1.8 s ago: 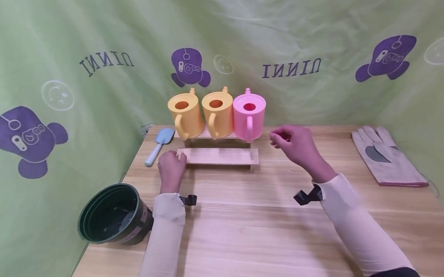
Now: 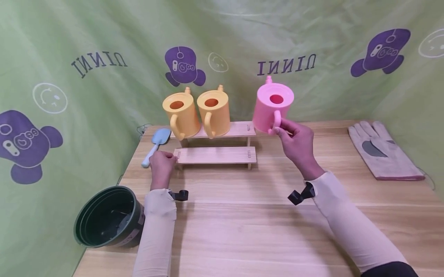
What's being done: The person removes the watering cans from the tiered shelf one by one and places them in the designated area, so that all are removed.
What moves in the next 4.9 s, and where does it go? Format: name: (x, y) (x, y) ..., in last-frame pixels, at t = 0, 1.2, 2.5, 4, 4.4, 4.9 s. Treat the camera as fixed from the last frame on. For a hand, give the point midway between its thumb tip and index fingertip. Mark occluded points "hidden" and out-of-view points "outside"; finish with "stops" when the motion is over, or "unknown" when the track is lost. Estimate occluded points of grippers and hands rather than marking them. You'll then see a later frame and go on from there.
pink watering can: (273, 107) (271, 136) stops
yellow watering can: (214, 112) (214, 112) (214, 110) (308, 103) (306, 124) (300, 137)
right hand: (275, 123) (274, 151) (204, 125) (305, 122) (307, 139) (302, 150)

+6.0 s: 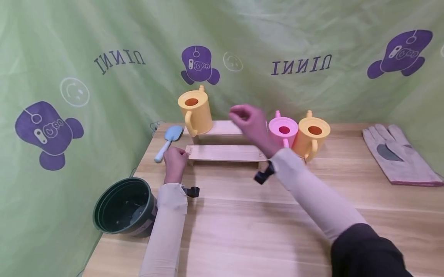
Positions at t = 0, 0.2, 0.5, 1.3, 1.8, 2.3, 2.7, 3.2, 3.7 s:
yellow watering can: (196, 112) (196, 112) (195, 110) (201, 104) (241, 99) (346, 81) (366, 107) (351, 134) (343, 140)
right hand: (231, 112) (203, 120) (187, 124) (192, 118) (237, 113) (344, 99) (367, 121) (355, 146) (348, 154)

